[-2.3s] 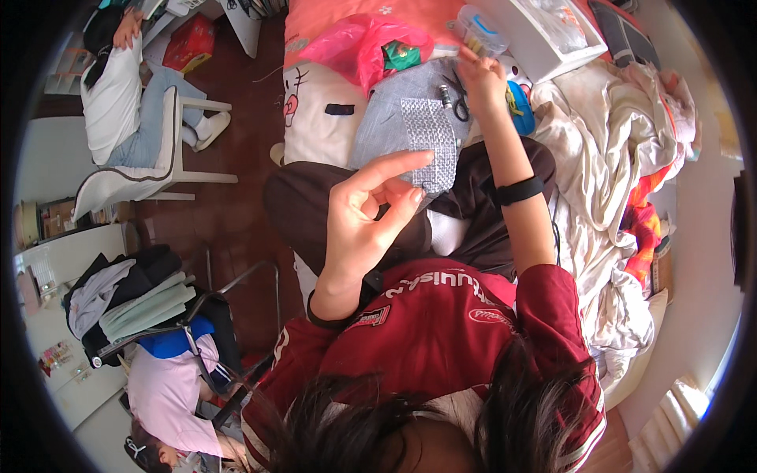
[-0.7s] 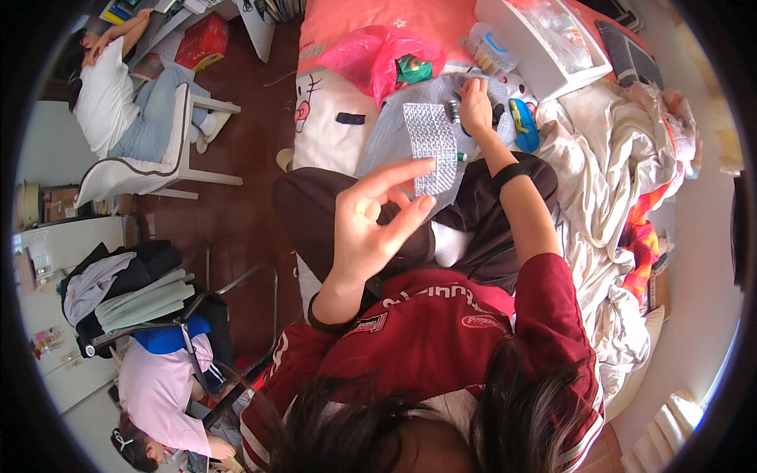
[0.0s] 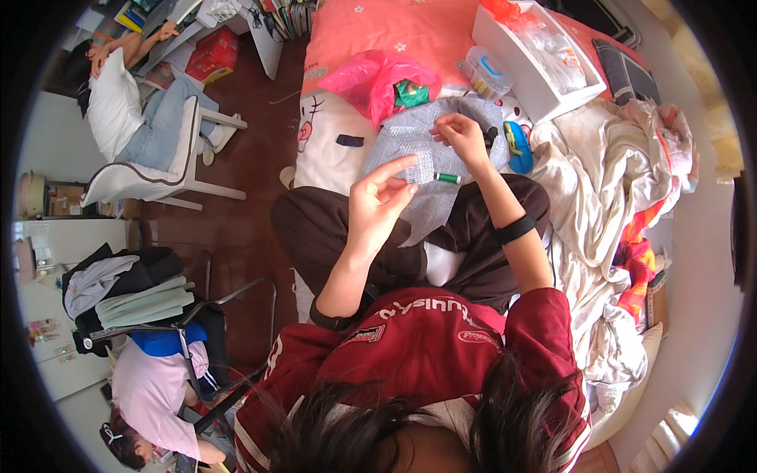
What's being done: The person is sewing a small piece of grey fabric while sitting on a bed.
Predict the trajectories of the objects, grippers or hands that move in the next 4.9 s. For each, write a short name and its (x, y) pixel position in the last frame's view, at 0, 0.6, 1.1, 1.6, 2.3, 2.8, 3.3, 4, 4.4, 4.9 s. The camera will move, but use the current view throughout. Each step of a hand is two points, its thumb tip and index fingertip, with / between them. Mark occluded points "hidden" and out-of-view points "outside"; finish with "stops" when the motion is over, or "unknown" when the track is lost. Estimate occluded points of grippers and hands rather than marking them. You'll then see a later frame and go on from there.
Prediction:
small grey woven fabric strip: (413, 154) (425, 165) (428, 158) (429, 161) (430, 162) (430, 162) (431, 163) (433, 164) (434, 165) (437, 171)
left hand: (417, 192)/(415, 161) (426, 198)/(428, 167) (438, 208)/(435, 166) (438, 213)/(435, 170) (438, 216)/(434, 168) (438, 216)/(434, 168) (438, 216)/(435, 170) (438, 216)/(435, 170) (439, 218)/(436, 171) (444, 222)/(440, 174)
right hand: (439, 127)/(436, 122) (441, 158)/(439, 153) (441, 199)/(441, 189) (443, 208)/(442, 198) (444, 209)/(444, 201) (444, 210)/(444, 202) (444, 213)/(444, 203) (444, 217)/(442, 206) (444, 217)/(442, 205) (443, 216)/(448, 209)

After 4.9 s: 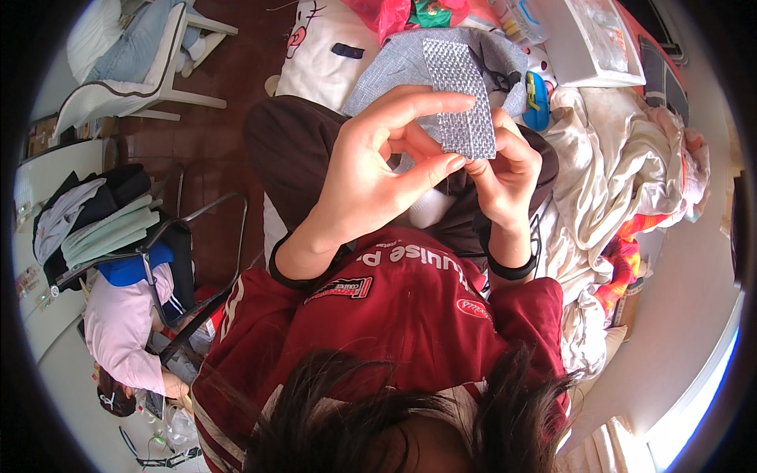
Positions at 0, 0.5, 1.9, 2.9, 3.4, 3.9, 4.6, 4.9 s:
right hand: (454, 157)/(461, 150) (457, 157)/(464, 151) (454, 158)/(459, 148) (456, 166)/(461, 147) (458, 168)/(461, 144) (464, 169)/(461, 132) (460, 165)/(464, 151) (460, 160)/(468, 150)

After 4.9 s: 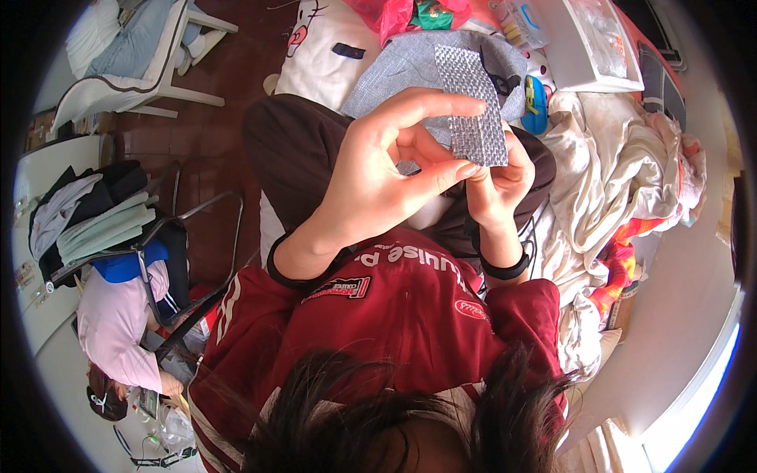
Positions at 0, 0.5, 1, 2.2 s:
small grey woven fabric strip: (472, 103) (444, 87) (448, 94) (402, 78)
left hand: (466, 171)/(472, 109) (448, 152)/(446, 92) (439, 155)/(448, 102) (401, 121)/(403, 81)
right hand: (462, 162)/(469, 153) (446, 143)/(453, 124) (435, 145)/(443, 127) (475, 102)/(468, 101)

